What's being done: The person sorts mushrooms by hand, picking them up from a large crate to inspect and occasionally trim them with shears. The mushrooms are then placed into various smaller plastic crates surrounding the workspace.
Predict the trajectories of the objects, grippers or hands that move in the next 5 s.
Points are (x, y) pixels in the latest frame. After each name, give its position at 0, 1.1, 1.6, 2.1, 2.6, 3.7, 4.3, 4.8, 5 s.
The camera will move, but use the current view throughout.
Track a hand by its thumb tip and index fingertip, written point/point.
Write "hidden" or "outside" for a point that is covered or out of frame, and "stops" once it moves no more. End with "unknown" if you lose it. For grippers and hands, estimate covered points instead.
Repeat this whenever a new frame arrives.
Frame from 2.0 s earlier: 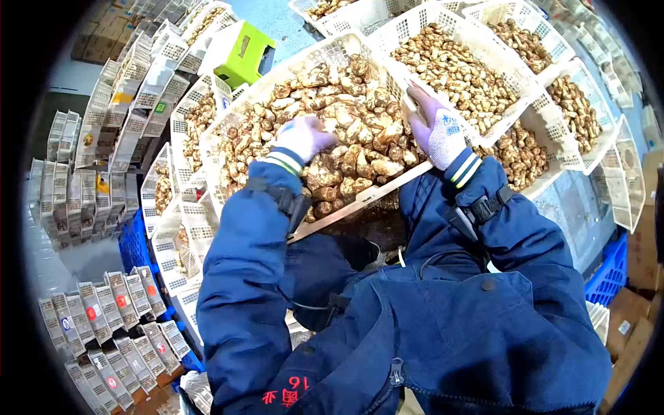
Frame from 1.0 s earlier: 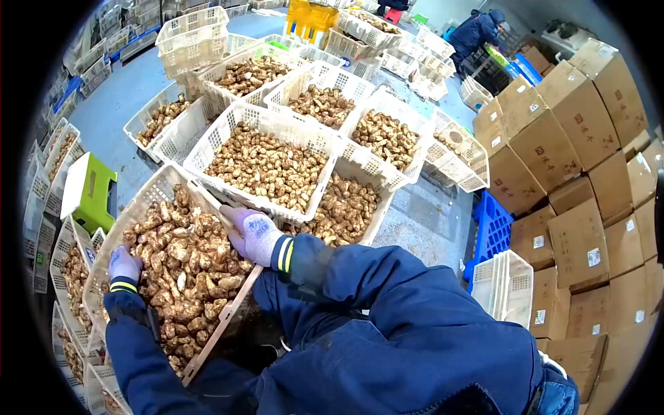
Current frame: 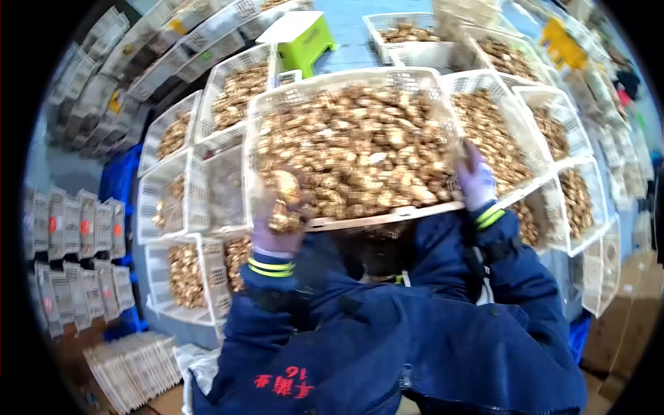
brown mushroom: hidden hidden hidden hidden hidden hidden hidden (391, 160) (384, 174)
left hand: (268, 191)/(287, 172) (383, 131)/(375, 111) (371, 104)/(368, 99) (362, 122)/(364, 110) (357, 124)/(360, 116) (369, 171)/(373, 163) (440, 170)/(433, 153) (401, 139)/(405, 138) (388, 155)/(390, 148)
right hand: (459, 161)/(463, 144) (463, 160)/(469, 140) (465, 158)/(469, 141) (464, 159)/(469, 141) (463, 161)/(467, 141) (464, 161)/(468, 141) (464, 160)/(469, 141) (468, 160)/(474, 140) (445, 171)/(449, 145)

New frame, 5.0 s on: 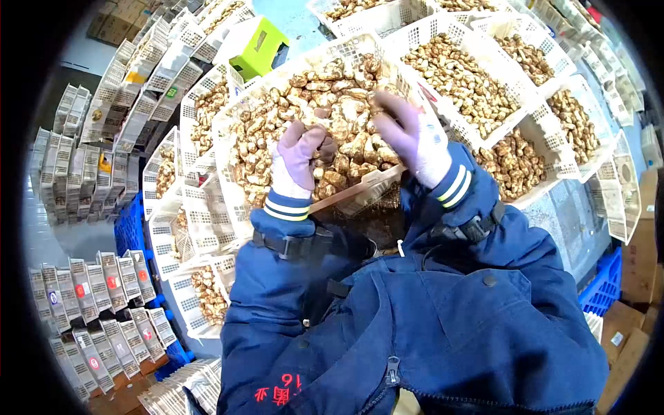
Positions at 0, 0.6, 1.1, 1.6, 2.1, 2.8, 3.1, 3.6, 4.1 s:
large white crate of mushrooms: (320, 127) (320, 127) (320, 127) (320, 127) (320, 127) (330, 121) (332, 119) (341, 115) (342, 115)
brown mushroom: (326, 147) (340, 143) (350, 154) (372, 155) hidden hidden hidden hidden hidden
handful of brown mushrooms: hidden hidden hidden hidden (306, 170) hidden hidden hidden (349, 87)
left hand: (320, 128)/(326, 120) (328, 157)/(348, 164) (360, 171)/(347, 149) (368, 183)/(358, 165) (295, 146)/(308, 137) (362, 105)/(351, 93) (353, 140)/(341, 131) (394, 97)/(385, 88) (351, 69)/(354, 73)
right hand: (384, 123)/(383, 96) (357, 152)/(332, 123) (364, 148)/(348, 132) (388, 159)/(372, 143) (540, 103)/(527, 98) (419, 104)/(420, 80) stops

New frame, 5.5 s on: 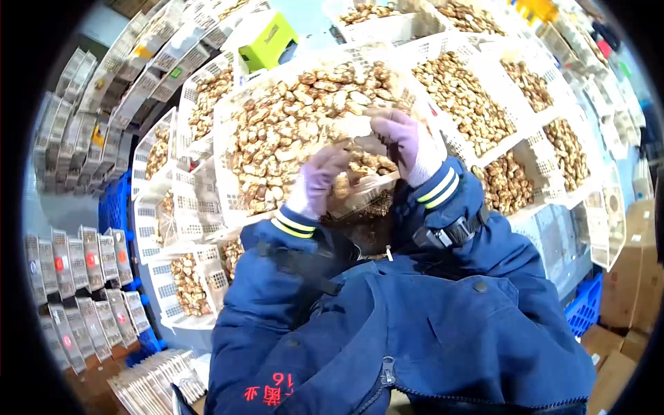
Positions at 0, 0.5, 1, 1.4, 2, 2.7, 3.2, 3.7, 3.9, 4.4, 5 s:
large white crate of mushrooms: (316, 130) (301, 135) (305, 134) (309, 131) (331, 114) (343, 113) (336, 116) (327, 125) (323, 128) (327, 126) (325, 121)
handful of brown mushrooms: (340, 181) (198, 203) (225, 244) (146, 108) hidden hidden hidden hidden hidden hidden hidden
handful of brown mushrooms: hidden hidden hidden hidden hidden hidden hidden (254, 123) (285, 135) (288, 138) (369, 121)
left hand: (345, 157)/(354, 148) (177, 188)/(189, 182) (206, 231)/(216, 229) (141, 118)/(150, 122) (325, 122)/(320, 109) (320, 74)/(322, 66) (330, 114)/(332, 99) (256, 104)/(262, 86) (296, 122)/(294, 115) (289, 118)/(305, 103) (361, 133)/(359, 116)
right hand: (374, 124)/(363, 118) (404, 119)/(399, 104) (412, 121)/(411, 98) (413, 121)/(413, 99) (415, 119)/(415, 100) (417, 122)/(416, 103) (415, 121)/(415, 103) (413, 121)/(412, 103) (412, 121)/(410, 104) (412, 122)/(412, 107) (375, 153)/(380, 145)

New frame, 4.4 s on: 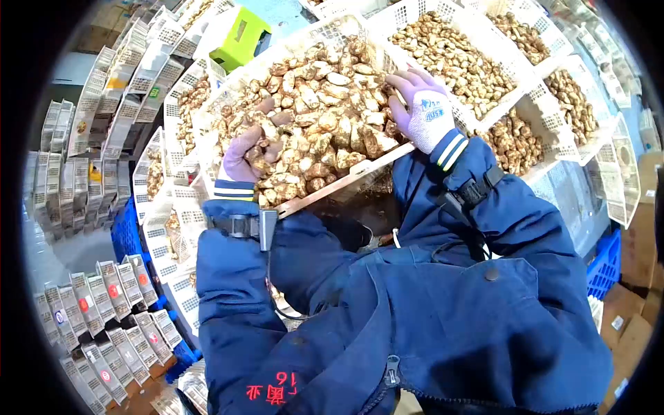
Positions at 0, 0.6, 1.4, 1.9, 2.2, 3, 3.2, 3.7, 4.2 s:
large white crate of mushrooms: (306, 116) (305, 111) (305, 111) (292, 123) (296, 126) (302, 124) (298, 131) stops
handful of brown mushrooms: (261, 143) (349, 103) (323, 111) (263, 174) (119, 127) hidden hidden hidden hidden
left hand: (256, 123)/(273, 101) (344, 117)/(339, 98) (303, 100)/(325, 91) (224, 166)/(247, 140) (109, 141)/(126, 126) (194, 157)/(204, 136) (167, 209)/(177, 190) (253, 190)/(259, 171) (242, 188)/(239, 175)
right hand: (395, 97)/(392, 80) (360, 138)/(364, 128) (338, 78)/(331, 67) (362, 96)/(353, 78) (383, 102)/(378, 86) stops

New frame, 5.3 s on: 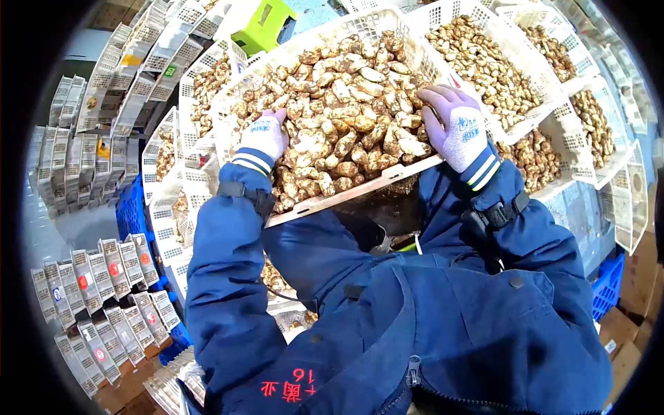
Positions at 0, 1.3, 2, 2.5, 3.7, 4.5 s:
left hand: (285, 133)/(282, 111) (319, 102)/(326, 92) (257, 130)/(267, 104) (326, 90)/(328, 54) (265, 114)/(256, 100) (259, 118)/(255, 101)

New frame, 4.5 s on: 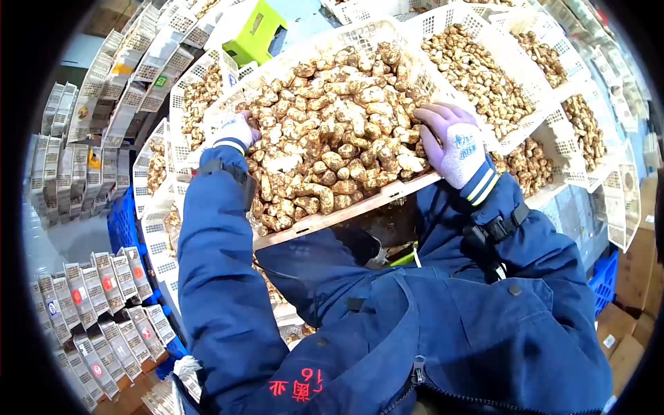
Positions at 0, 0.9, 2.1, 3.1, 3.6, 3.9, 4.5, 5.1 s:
large white crate of mushrooms: (324, 130) (316, 135) (318, 137) (320, 143) (320, 137) (321, 137) (343, 118) (359, 106)
small pale mushroom: hidden hidden hidden (240, 187) (248, 178) (253, 172) hidden hidden
left hand: (253, 133)/(249, 114) (136, 147)/(139, 143) (225, 139)/(226, 126) (226, 173)/(245, 160) (294, 171)/(286, 149) (259, 148)/(260, 137) (350, 122)/(359, 108) (376, 95)/(382, 73)

